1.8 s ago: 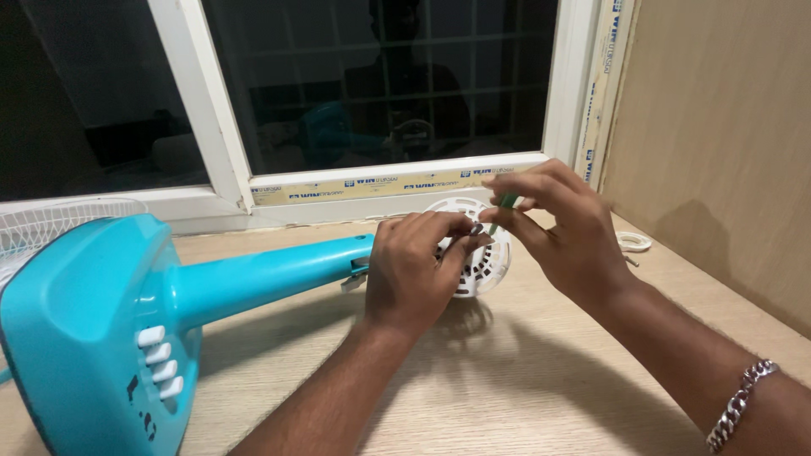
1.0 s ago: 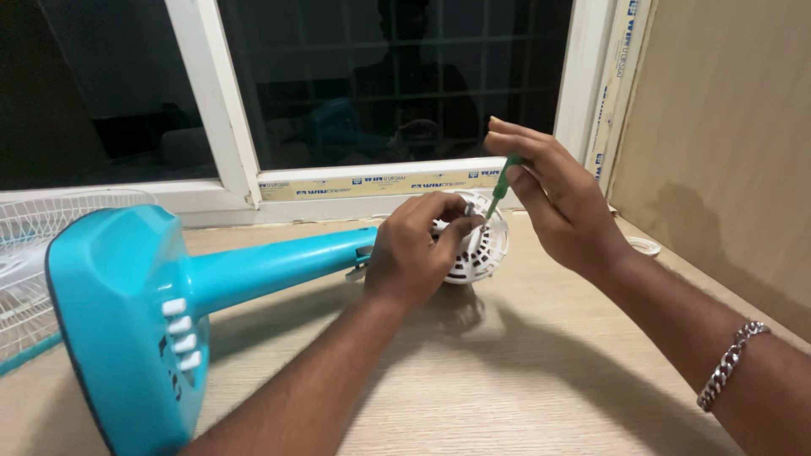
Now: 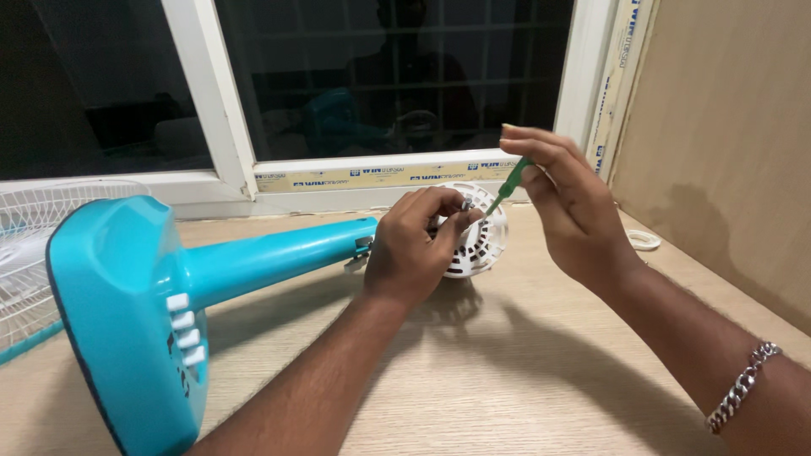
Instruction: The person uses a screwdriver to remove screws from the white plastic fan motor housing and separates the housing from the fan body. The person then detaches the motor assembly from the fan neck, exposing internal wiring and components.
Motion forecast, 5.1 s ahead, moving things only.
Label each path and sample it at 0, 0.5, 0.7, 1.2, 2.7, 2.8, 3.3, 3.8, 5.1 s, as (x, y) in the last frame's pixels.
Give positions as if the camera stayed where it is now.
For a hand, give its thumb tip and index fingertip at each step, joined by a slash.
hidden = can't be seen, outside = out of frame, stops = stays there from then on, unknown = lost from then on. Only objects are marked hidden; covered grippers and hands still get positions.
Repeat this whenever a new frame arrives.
green screwdriver: (507, 187) (498, 193) (500, 190) (500, 191) (501, 191) (494, 195) (497, 192) (650, 128) (567, 208)
right hand: (525, 182)/(506, 155) (509, 188)/(494, 155) (491, 196)/(485, 169) (494, 203)/(492, 173) (486, 208)/(489, 167) (495, 208)/(482, 176) (481, 212)/(505, 179) (619, 126)/(615, 128) (549, 220)/(562, 229)

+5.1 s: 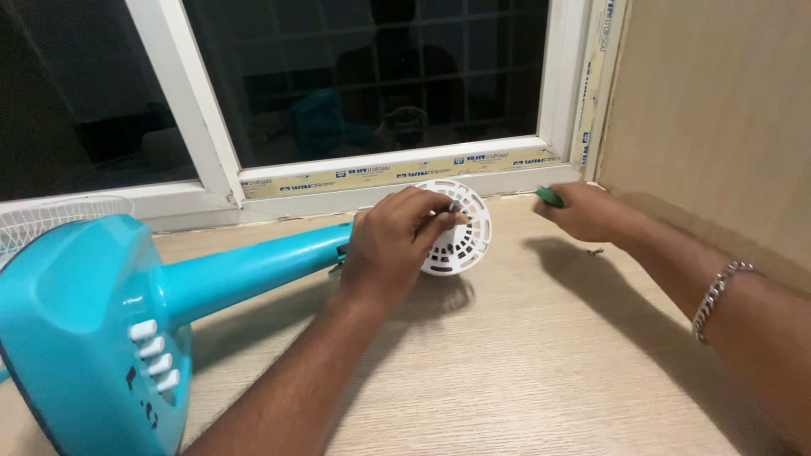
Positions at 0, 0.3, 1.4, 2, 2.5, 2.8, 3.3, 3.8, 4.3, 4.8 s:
green screwdriver: (551, 198) (542, 192) (480, 244) (484, 248) (489, 255) (544, 196) (517, 200) (510, 209) (498, 215) (506, 207)
small metal screw: hidden (484, 204) hidden hidden hidden (447, 246) stops
left hand: (459, 219)/(447, 207) (450, 212)/(440, 200) stops
right hand: (534, 210)/(548, 219) (493, 209)/(488, 205) (456, 257)/(455, 239) (457, 260)/(453, 241) (463, 252)/(461, 234) (563, 157)/(535, 194) (498, 209)/(494, 210) (483, 220)/(484, 225) (463, 224)/(483, 210) (467, 221)/(487, 219)

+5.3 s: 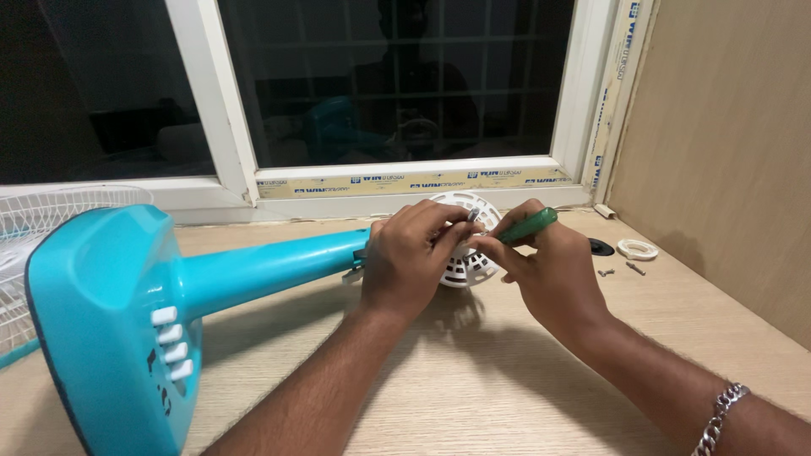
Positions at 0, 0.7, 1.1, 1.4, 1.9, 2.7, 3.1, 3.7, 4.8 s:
green screwdriver: (516, 232) (531, 213) (520, 221) (520, 221) (526, 207) (519, 216) (514, 219) (504, 221) (497, 226)
right hand: (480, 245)/(502, 234) (500, 225)/(551, 174) (494, 229)/(539, 204) (494, 229)/(536, 206) (502, 227)/(541, 161) (517, 216)/(521, 201) (502, 229)/(512, 209) (496, 231)/(494, 195) (494, 235)/(480, 202)

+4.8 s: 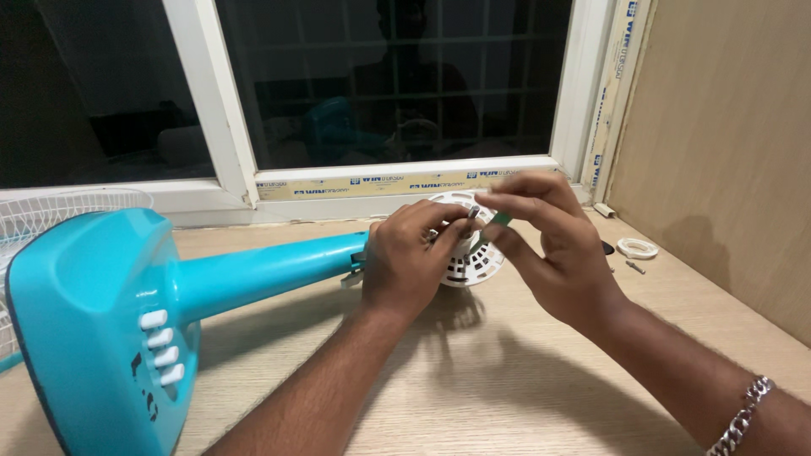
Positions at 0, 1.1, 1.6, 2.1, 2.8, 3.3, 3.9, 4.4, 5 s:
green screwdriver: (497, 224) (501, 223) (494, 227) (492, 233) (498, 233) (474, 248) (496, 230) (492, 233) (488, 236)
right hand: (494, 234)/(479, 200) (489, 236)/(479, 197) (484, 242)/(473, 208) (480, 249)/(476, 220) (488, 255)/(490, 218) (471, 267)/(471, 229) (496, 236)/(487, 202) (487, 246)/(476, 218) (490, 247)/(475, 211)

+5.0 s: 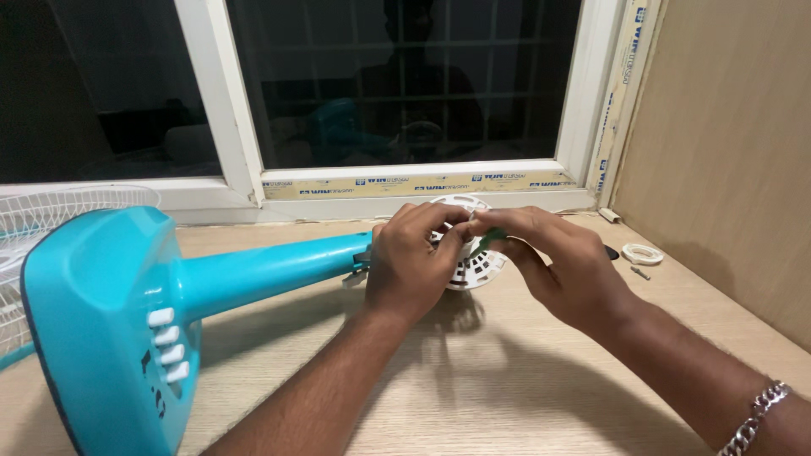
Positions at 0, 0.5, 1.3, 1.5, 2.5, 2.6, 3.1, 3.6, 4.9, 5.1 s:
green screwdriver: (490, 238) (485, 253) (496, 228) (492, 232) (525, 241) (522, 243) (527, 242) (527, 243) (621, 259) (616, 233)
turquoise table fan body: (167, 298) (167, 298) (167, 298) (167, 298) (167, 297) (170, 298) (183, 292) stops
left hand: (464, 226)/(464, 221) (462, 225)/(462, 218) (461, 226)/(464, 221) (461, 228)/(463, 223) (464, 224)/(456, 218) (462, 220)/(453, 215) (475, 302)/(419, 196) (470, 307)/(422, 203) (460, 313)/(425, 210) (462, 311)/(427, 207)
right hand: (492, 249)/(478, 212) (482, 267)/(469, 226) (489, 248)/(489, 208) (479, 252)/(493, 214) (476, 262)/(495, 244) (474, 261)/(492, 242) (484, 251)/(497, 241) (484, 249)/(496, 241) (614, 275)/(629, 278) (594, 246)/(604, 248)

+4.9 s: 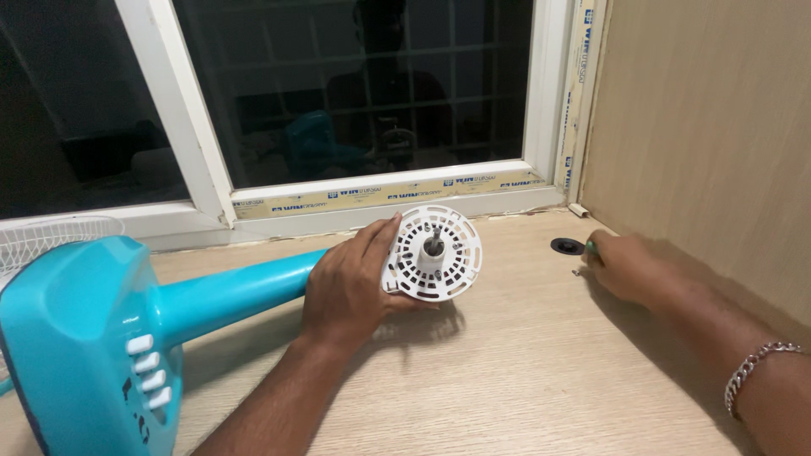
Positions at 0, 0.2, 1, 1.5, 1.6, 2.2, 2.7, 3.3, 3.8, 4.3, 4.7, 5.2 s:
green screwdriver: (590, 250) (583, 225) (479, 208) (457, 230) (453, 230) (453, 235) (462, 233) (478, 231) stops
small metal screw: (584, 269) hidden hidden hidden hidden (400, 238) (398, 232) (415, 258) (415, 255) stops
left hand: (436, 317)/(393, 218) (438, 316)/(395, 215) (442, 301)/(399, 212) (443, 318)/(419, 210) (443, 302)/(410, 212) (403, 244)/(409, 229) (399, 236)/(392, 227) (417, 268)/(415, 250) (418, 262)/(414, 249) (411, 264)/(407, 244) (413, 264)/(413, 217) (410, 264)/(415, 217)
right hand: (584, 266)/(599, 267) (563, 239)/(572, 241) (432, 248)/(427, 202) (420, 241)/(408, 236) (417, 240)/(405, 234) (421, 246)/(405, 236) (427, 247)/(428, 235) (440, 243)/(433, 222) (438, 243)/(435, 224) stops

